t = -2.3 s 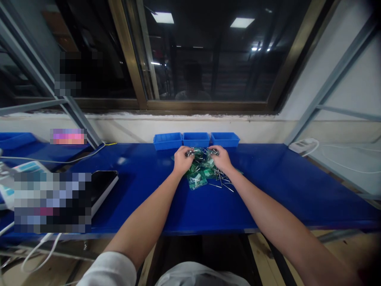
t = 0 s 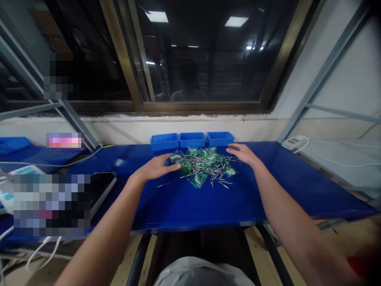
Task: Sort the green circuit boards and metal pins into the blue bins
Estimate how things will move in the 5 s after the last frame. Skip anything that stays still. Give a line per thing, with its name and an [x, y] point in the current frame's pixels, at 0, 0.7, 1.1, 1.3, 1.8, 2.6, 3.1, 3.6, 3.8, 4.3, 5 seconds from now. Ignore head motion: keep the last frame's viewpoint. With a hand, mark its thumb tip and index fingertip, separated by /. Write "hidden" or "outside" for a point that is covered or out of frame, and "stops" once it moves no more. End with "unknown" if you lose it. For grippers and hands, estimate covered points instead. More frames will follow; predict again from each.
pile of green circuit boards and metal pins: [203, 165] [197, 165] [198, 166] [199, 166] [196, 165] [197, 162] [197, 164] stops
left hand: [176, 167]/[175, 155] [192, 178]/[191, 156] [179, 169]/[183, 164] [186, 180]/[187, 163] [190, 162]/[185, 156] [197, 196]/[192, 166] [199, 173]/[190, 153] [175, 146]/[166, 141] [176, 147]/[168, 141] [185, 153]/[182, 150] [186, 151]/[185, 149]
right hand: [227, 150]/[227, 145] [197, 167]/[197, 153] [211, 164]/[207, 159] [214, 169]/[211, 155] [203, 162]/[204, 151] [214, 159]/[220, 147] [200, 155]/[206, 148] [220, 142]/[230, 136] [219, 144]/[229, 137] [207, 149]/[210, 147] [199, 156]/[203, 151]

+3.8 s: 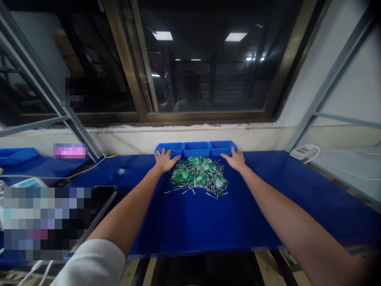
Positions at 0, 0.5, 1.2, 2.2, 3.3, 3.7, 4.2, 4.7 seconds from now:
green circuit board: hidden hidden [206, 163] [201, 158] [174, 147] hidden hidden hidden
left hand: [179, 157]/[171, 151] [188, 163]/[186, 160] [189, 162]/[189, 160] [199, 161]/[199, 154] [174, 151]/[171, 145] [185, 157]/[185, 152] [200, 162]/[197, 161] [198, 162]/[197, 162]
right hand: [223, 154]/[234, 146] [211, 159]/[214, 157] [203, 167]/[207, 161] [203, 160]/[206, 158] [206, 161]/[206, 160] [206, 162]/[205, 162] [200, 166]/[202, 164] [202, 163]/[203, 161]

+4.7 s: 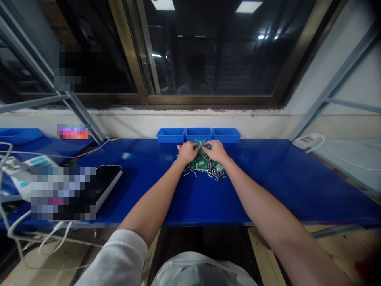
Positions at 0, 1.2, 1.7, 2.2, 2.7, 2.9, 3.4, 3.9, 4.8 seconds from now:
green circuit board: [199, 145] [202, 142] [203, 139] [183, 132] hidden hidden hidden hidden hidden
left hand: [198, 147]/[198, 147] [199, 144]/[202, 141] [201, 141]/[202, 138] [185, 135]/[181, 130] [182, 136]/[175, 124] [187, 141]/[186, 134] [197, 151]/[198, 153] [197, 152]/[199, 151] [200, 145]/[200, 147]
right hand: [202, 148]/[203, 146] [204, 144]/[206, 145] [205, 139]/[208, 134] [205, 142]/[208, 135] [204, 145]/[207, 138] [203, 147]/[204, 145] [199, 153]/[202, 149] [201, 153]/[200, 147] [200, 150]/[199, 138]

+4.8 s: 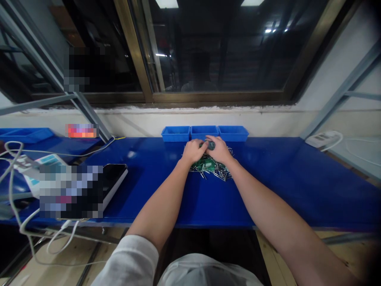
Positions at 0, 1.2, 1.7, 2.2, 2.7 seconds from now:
green circuit board: [210, 145] [208, 143] [205, 140] [192, 133] [175, 133]
left hand: [207, 143]/[206, 146] [204, 145]/[205, 143] [200, 141]/[202, 137] [189, 135]/[190, 133] [191, 136]/[181, 128]
right hand: [207, 149]/[205, 136] [213, 143]/[209, 141] [209, 140]/[212, 133] [208, 143]/[209, 138] [208, 144]/[208, 140]

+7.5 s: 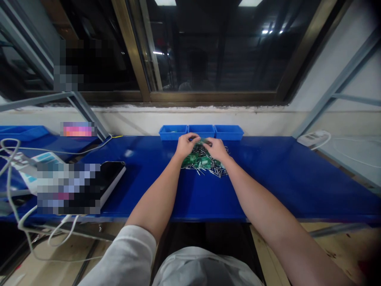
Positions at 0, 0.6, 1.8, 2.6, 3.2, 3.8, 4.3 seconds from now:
green circuit board: [202, 141] [200, 141] [177, 132] hidden hidden hidden hidden
green circuit board: hidden hidden hidden [198, 148] [200, 144] [201, 141] [199, 140]
left hand: [199, 139]/[199, 137] [200, 139]/[196, 133] [185, 136]/[183, 130] [193, 153]/[193, 149] [199, 139]/[198, 137] [199, 144]/[200, 141] [197, 139]/[193, 131]

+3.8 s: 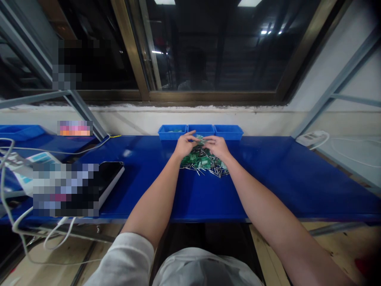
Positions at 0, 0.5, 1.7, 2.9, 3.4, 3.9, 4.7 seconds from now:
green circuit board: [201, 141] [199, 140] [179, 132] hidden hidden hidden hidden
green circuit board: hidden hidden hidden [201, 141] [202, 136] [203, 138] [179, 123]
left hand: [199, 144]/[200, 141] [197, 139]/[193, 131] [182, 135]/[179, 126] [199, 141]/[199, 137] [199, 140]/[198, 137] [199, 141]/[198, 137] [179, 132]/[178, 123]
right hand: [203, 145]/[203, 140] [205, 146]/[203, 137] [204, 148]/[202, 144] [204, 137]/[205, 148] [202, 140]/[203, 143] [203, 141]/[203, 140] [202, 144]/[202, 146]

